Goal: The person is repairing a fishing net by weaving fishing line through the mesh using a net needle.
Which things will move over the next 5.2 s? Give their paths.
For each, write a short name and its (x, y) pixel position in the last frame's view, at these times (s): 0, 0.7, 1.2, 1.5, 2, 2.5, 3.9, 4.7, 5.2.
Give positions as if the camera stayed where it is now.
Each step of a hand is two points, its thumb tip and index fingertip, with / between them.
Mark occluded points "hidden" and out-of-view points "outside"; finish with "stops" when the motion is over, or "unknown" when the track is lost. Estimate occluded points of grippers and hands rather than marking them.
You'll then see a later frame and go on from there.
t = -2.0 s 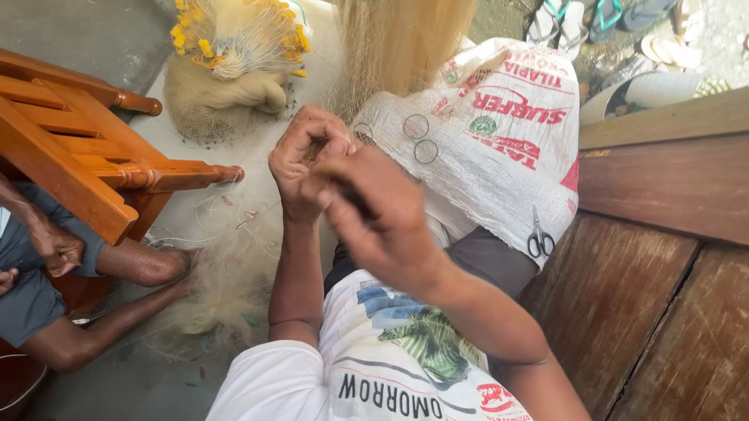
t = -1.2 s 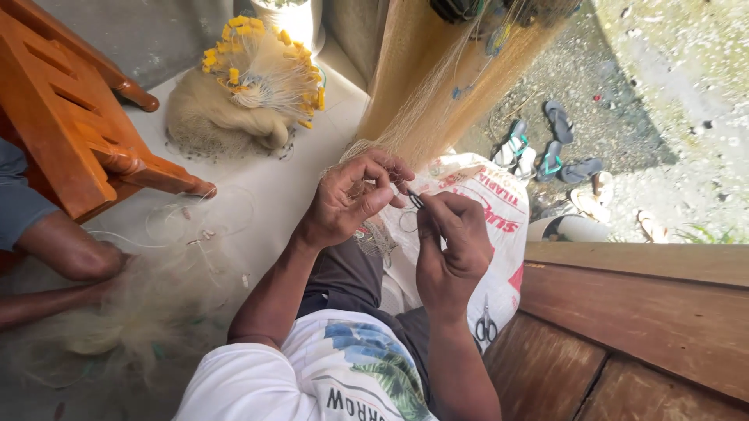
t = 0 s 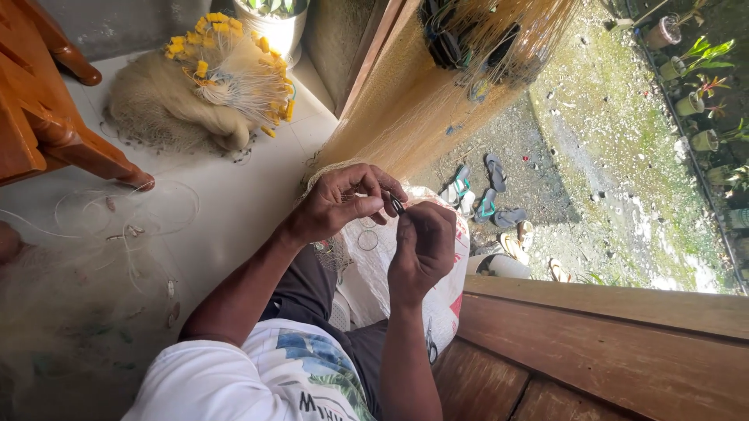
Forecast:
black net needle: (399, 207) (432, 228) (409, 216) (411, 212) (408, 210) (404, 202) (423, 219) (425, 222) (417, 218)
golden mesh fishing net: (410, 115) (411, 120) (408, 121) (406, 121) (412, 123) (410, 125) (413, 143) stops
left hand: (379, 201)/(375, 206) (387, 203)/(381, 210) (384, 202)/(380, 206) (384, 201)/(380, 206) (387, 201)/(383, 207) (393, 201)/(386, 208) (382, 189)/(388, 191) (395, 223)/(397, 205) (396, 210)/(395, 201)
right hand: (406, 215)/(412, 209) (433, 236)/(444, 226) (404, 216)/(408, 203) (407, 210)/(414, 204) (409, 211)/(415, 208) (412, 205)/(420, 203) (400, 212)/(414, 198) (410, 208)/(403, 205) (401, 212)/(393, 210)

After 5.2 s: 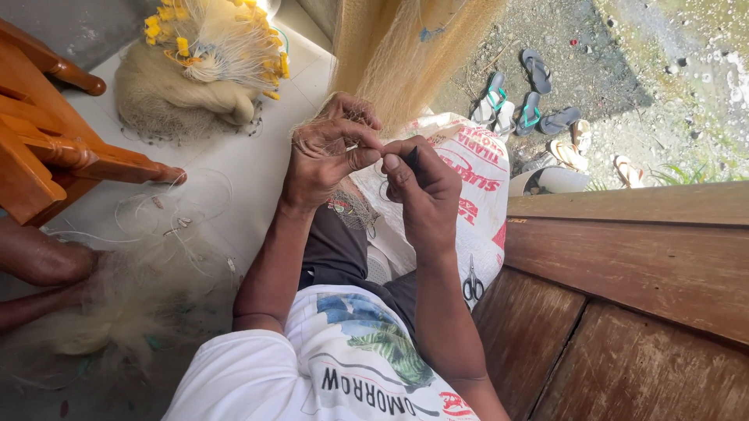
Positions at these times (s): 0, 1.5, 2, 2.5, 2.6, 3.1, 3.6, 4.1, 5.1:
black net needle: (412, 159) (405, 166) (423, 155) (414, 157) (413, 158) (413, 179) (420, 165) (415, 164) (413, 173)
golden mesh fishing net: (386, 68) (385, 78) (383, 82) (380, 84) (379, 84) (386, 83) (394, 78) (391, 81) (380, 84)
left hand: (382, 156)/(379, 146) (354, 147)/(351, 141) (375, 166)/(358, 147) (371, 170)/(368, 138) (369, 166)/(373, 142) (384, 164)/(380, 142) (379, 148)/(345, 143) (377, 155)/(344, 148) (389, 167)/(360, 158)
right hand: (390, 156)/(382, 155) (388, 160)/(379, 156) (412, 146)/(399, 150) (400, 151)/(390, 151) (400, 154)/(388, 157) (393, 176)/(385, 174) (391, 162)/(388, 159) (388, 164)/(385, 163) (378, 164)/(376, 156)

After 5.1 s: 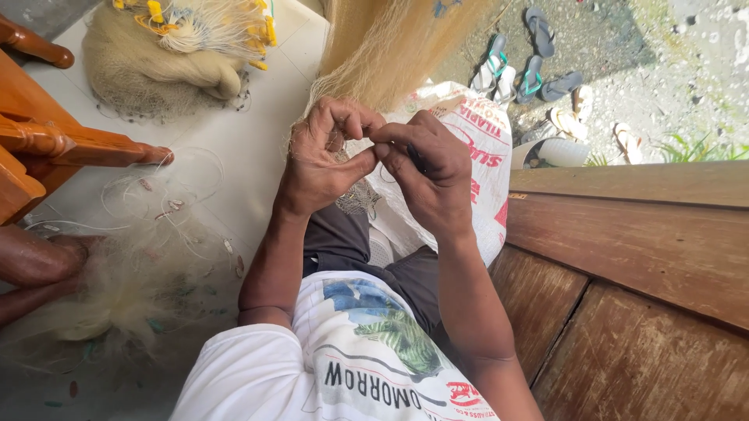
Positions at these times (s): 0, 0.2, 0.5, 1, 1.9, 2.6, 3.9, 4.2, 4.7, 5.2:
black net needle: (414, 156) (421, 144) (436, 144) (401, 153) (436, 141) (391, 163) (393, 164) (405, 156) (398, 177) (426, 220)
golden mesh fishing net: (377, 56) (368, 54) (363, 50) (364, 51) (369, 53) (366, 57) (362, 47) (362, 47) (356, 49) (362, 55)
left hand: (388, 149)/(356, 139) (382, 144)/(351, 137) (371, 140)/(341, 137) (367, 151)/(362, 115) (379, 148)/(374, 139) (385, 160)/(380, 156) (385, 156)/(383, 157) (387, 162)/(379, 162) (380, 174)/(373, 170) (382, 184)/(376, 178)
right hand: (376, 146)/(373, 137) (389, 128)/(381, 128) (406, 126)/(400, 119) (368, 141)/(365, 136) (415, 131)/(406, 127) (395, 172)/(384, 142) (398, 170)/(393, 144) (407, 161)/(406, 133) (398, 178)/(399, 149) (400, 210)/(405, 190)

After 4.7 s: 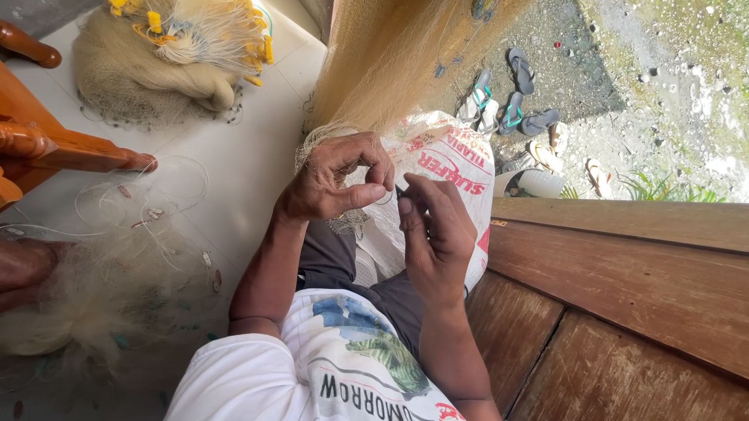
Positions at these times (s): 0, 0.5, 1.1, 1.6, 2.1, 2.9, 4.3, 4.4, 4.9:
black net needle: (405, 196) (428, 239) (427, 258) (417, 261) (425, 227) (406, 229) (397, 268) (397, 270) (405, 273)
golden mesh fishing net: (374, 76) (378, 81) (380, 88) (383, 90) (408, 92) (411, 94) (399, 108) (400, 110) (408, 114)
left hand: (388, 192)/(381, 188) (388, 202)/(382, 195) (391, 205)/(386, 200) (391, 205)/(387, 201) (394, 198)/(387, 192) (400, 194)/(392, 193) (406, 207)/(401, 209) (404, 209)/(399, 211) (414, 204)/(412, 208)
right hand: (405, 197)/(408, 171) (404, 227)/(410, 209) (402, 247)/(400, 247) (393, 254)/(389, 254) (407, 227)/(401, 222) (390, 223)/(381, 220) (392, 254)/(380, 245) (392, 256)/(378, 249) (400, 257)/(388, 247)

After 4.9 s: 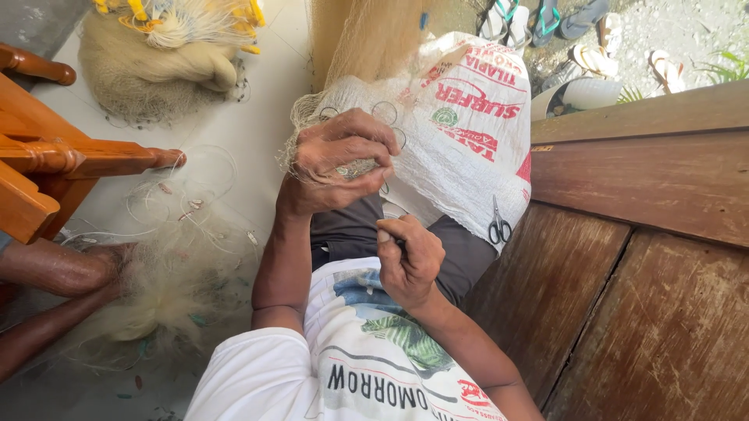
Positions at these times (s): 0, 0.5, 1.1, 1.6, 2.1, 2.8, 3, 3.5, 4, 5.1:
black net needle: (399, 243) (386, 222) (393, 209) (378, 208) (359, 201) (366, 207) (381, 207) (391, 204) (376, 206) (264, 284)
golden mesh fishing net: (357, 58) (364, 44) (358, 39) (357, 43) (361, 44) (367, 44) (356, 47) (344, 50) (327, 54) (330, 44)
left hand: (392, 164)/(389, 170) (373, 131)/(366, 131) (298, 97)/(318, 109) (321, 114)/(334, 121) (293, 101)/(302, 98) (285, 107)/(302, 109) (283, 106)/(304, 97) (293, 118)/(302, 112) (286, 128)/(292, 118) (336, 139)/(298, 138)
right hand: (389, 226)/(376, 218) (363, 202)/(356, 189) (371, 189)/(363, 180) (354, 191)/(346, 182) (337, 187)/(328, 178) (343, 193)/(334, 176) (352, 199)/(352, 180) (370, 194)/(364, 181) (349, 197)/(342, 184) (271, 291)/(241, 259)

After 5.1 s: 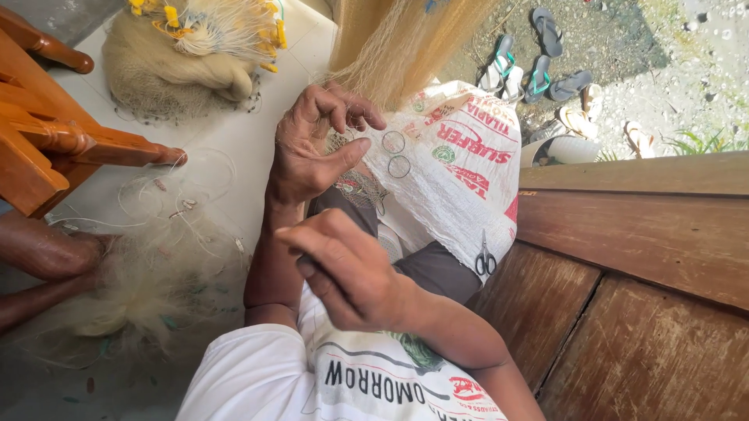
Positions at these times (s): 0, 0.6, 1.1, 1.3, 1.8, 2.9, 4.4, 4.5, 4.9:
black net needle: (300, 256) (259, 233) (439, 141) (386, 153) (383, 137) (427, 123) (415, 149) (404, 156) (398, 148)
left hand: (372, 140)/(340, 134) (375, 146)/(346, 127) (344, 122)/(348, 114) (350, 134)/(350, 128) (360, 151)/(361, 144) (320, 126)/(318, 113) (346, 131)/(318, 117) (344, 130)/(317, 119) (346, 137)/(325, 122)
right hand: (305, 263)/(281, 230) (275, 228)/(222, 194) (442, 160)/(433, 127) (388, 166)/(386, 146) (389, 162)/(414, 133) (413, 140)/(421, 118) (428, 157)/(412, 138) (421, 172)/(405, 149) (397, 156)/(395, 129)

